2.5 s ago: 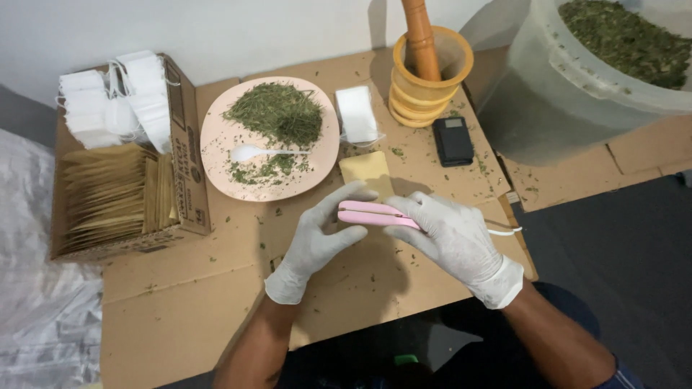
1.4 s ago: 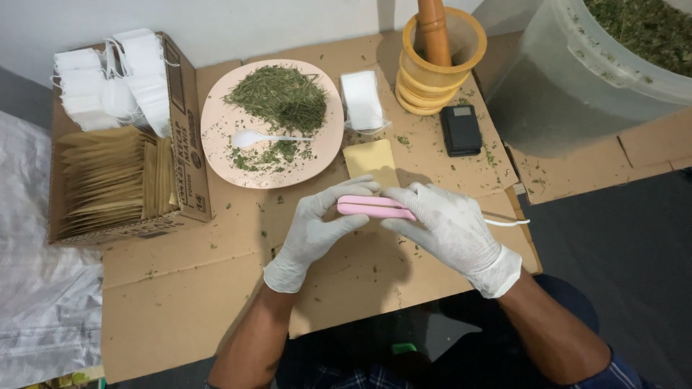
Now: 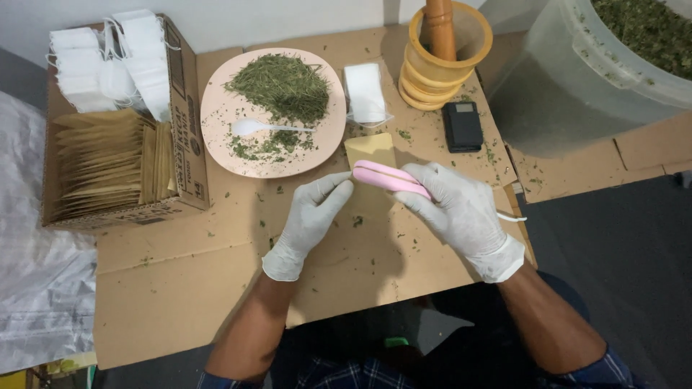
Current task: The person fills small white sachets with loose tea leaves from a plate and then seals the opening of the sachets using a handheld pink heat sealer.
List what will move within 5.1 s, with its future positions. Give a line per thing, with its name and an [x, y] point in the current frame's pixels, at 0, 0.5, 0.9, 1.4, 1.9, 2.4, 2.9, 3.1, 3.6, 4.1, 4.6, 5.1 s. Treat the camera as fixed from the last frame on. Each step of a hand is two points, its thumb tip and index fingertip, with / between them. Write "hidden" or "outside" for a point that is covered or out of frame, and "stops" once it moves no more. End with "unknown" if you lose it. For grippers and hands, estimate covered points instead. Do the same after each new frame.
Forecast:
pink handheld heat sealer: [404, 184] [410, 179] [409, 179] [410, 182] [415, 172] [412, 171] [413, 168] [413, 168] [412, 167] [411, 170] stops
right hand: [398, 199]/[398, 174] [404, 194]/[401, 177] [410, 183]/[409, 202] [415, 184]/[410, 202] [407, 188]/[408, 167] [402, 184]/[405, 162] [405, 181]/[408, 159] [408, 180]/[411, 159] [408, 180]/[410, 156] [407, 185]/[411, 161] [404, 184]/[406, 162] [405, 190]/[406, 166]

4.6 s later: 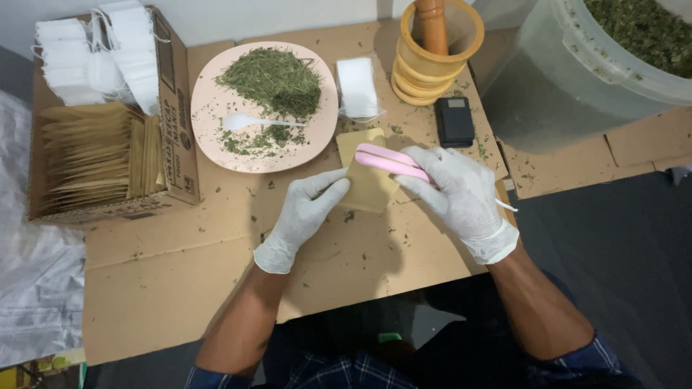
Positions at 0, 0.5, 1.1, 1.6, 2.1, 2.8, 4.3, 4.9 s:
pink handheld heat sealer: [404, 165] [405, 169] [406, 175] [404, 177] [404, 180] [403, 175] [447, 140] [429, 168]
brown paper envelope: [370, 184] [371, 185] [370, 184] [370, 186] [370, 187] [368, 185] [355, 168] [341, 158]
left hand: [343, 184]/[352, 175] [343, 184]/[353, 176] [342, 186]/[350, 178] [342, 186]/[351, 179] [341, 187]/[350, 179] [344, 188]/[349, 178] [326, 174]/[332, 165] [313, 165]/[320, 160]
right hand: [398, 179]/[401, 157] [400, 185]/[400, 161] [407, 190]/[401, 170] [407, 190]/[399, 175] [406, 191]/[398, 179] [402, 190]/[399, 166] [430, 161]/[448, 121] [418, 185]/[436, 155]

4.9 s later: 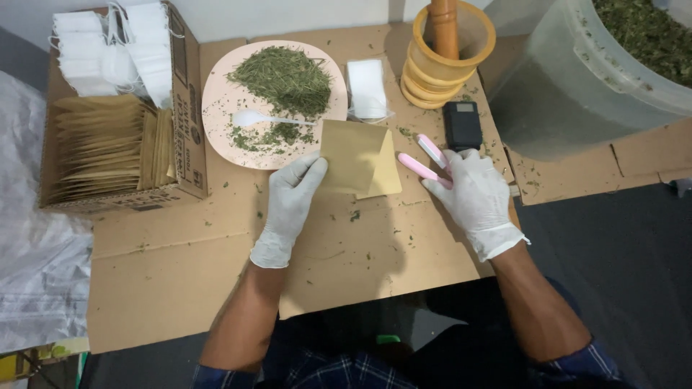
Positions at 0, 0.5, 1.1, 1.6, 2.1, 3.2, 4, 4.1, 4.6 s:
brown paper envelope: [351, 157] [349, 154] [336, 145] [331, 169] [237, 141] [101, 69] [106, 84] [109, 87] [115, 97]
left hand: [323, 163]/[330, 158] [320, 163]/[330, 157] [305, 154]/[301, 133] [320, 175]/[322, 160] [195, 133]/[218, 129] [56, 58]/[60, 48] [63, 74]/[71, 60] [66, 79]/[75, 64] [82, 96]/[89, 82]
right hand: [426, 185]/[445, 156] [399, 172]/[405, 147] [369, 160]/[374, 154] [341, 181]/[339, 170] [328, 163]/[323, 132] [396, 161]/[398, 141] [399, 164]/[401, 148] stops

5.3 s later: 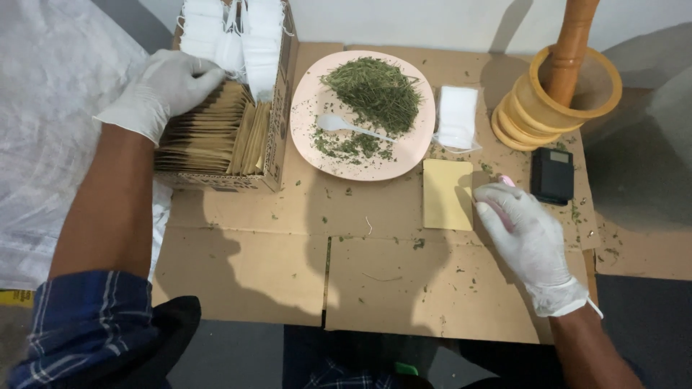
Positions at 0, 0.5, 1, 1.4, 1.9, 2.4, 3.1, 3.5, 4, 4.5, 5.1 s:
filled white tea sachet: hidden hidden hidden hidden hidden [255, 59] [268, 21] [375, 84] [454, 226] [458, 236] [455, 245]
left hand: [213, 71]/[211, 80] [242, 70]/[233, 63] [262, 86]/[244, 61] [260, 81]/[249, 64] [249, 64]/[246, 48] [248, 49]/[250, 43] [262, 14]/[255, 3] [387, 115]/[394, 70] [458, 209]/[459, 197] [436, 205]/[439, 207] [434, 235]/[434, 230]
right hand: [481, 211]/[481, 193] [475, 220]/[474, 201] [475, 221]/[473, 203] [475, 220]/[474, 202] [475, 220]/[474, 203] [474, 222]/[474, 205] [481, 220]/[480, 199] [480, 225]/[492, 193] [451, 240]/[465, 211] [470, 238]/[464, 227] [465, 241]/[458, 235]

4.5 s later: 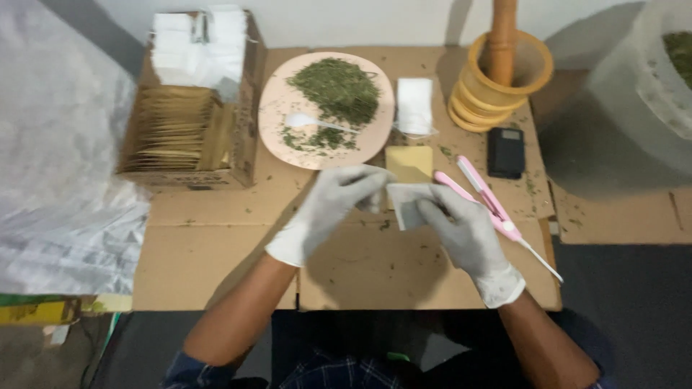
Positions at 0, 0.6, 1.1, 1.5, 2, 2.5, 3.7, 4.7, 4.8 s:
pink handheld heat sealer: [481, 201] [481, 201] [481, 201] [481, 201] [479, 198] [479, 208] [435, 221] stops
filled white tea sachet: [411, 205] [411, 216] [405, 212] [405, 202] [373, 169] [386, 185] [404, 217] [405, 224] [406, 225]
left hand: [384, 176]/[391, 180] [388, 206]/[390, 203] [386, 203]/[394, 200] [383, 193]/[393, 190] [353, 160]/[363, 158] [367, 179]/[380, 171] [391, 200]/[407, 192] [390, 205]/[409, 199] [393, 211]/[409, 199]
right hand: [424, 208]/[418, 198] [422, 212]/[415, 208] [415, 212]/[411, 203] [422, 204]/[424, 182] [463, 211]/[491, 184] [466, 222]/[474, 187] [435, 233]/[428, 202] [437, 234]/[430, 211] [437, 234]/[431, 212]

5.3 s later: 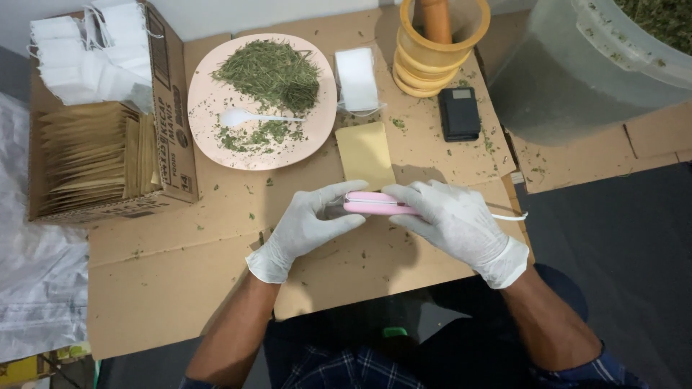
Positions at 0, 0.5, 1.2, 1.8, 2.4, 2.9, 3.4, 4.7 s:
filled white tea sachet: [369, 202] [365, 203] [367, 212] [363, 210] [359, 219] [357, 219] [357, 218] [360, 213]
right hand: [395, 217]/[391, 196] [391, 216]/[384, 193] [393, 212]/[385, 188] [390, 213]/[381, 190] [390, 214]/[383, 192] [388, 212]/[380, 189] [387, 214]/[379, 186] [385, 211]/[382, 191]

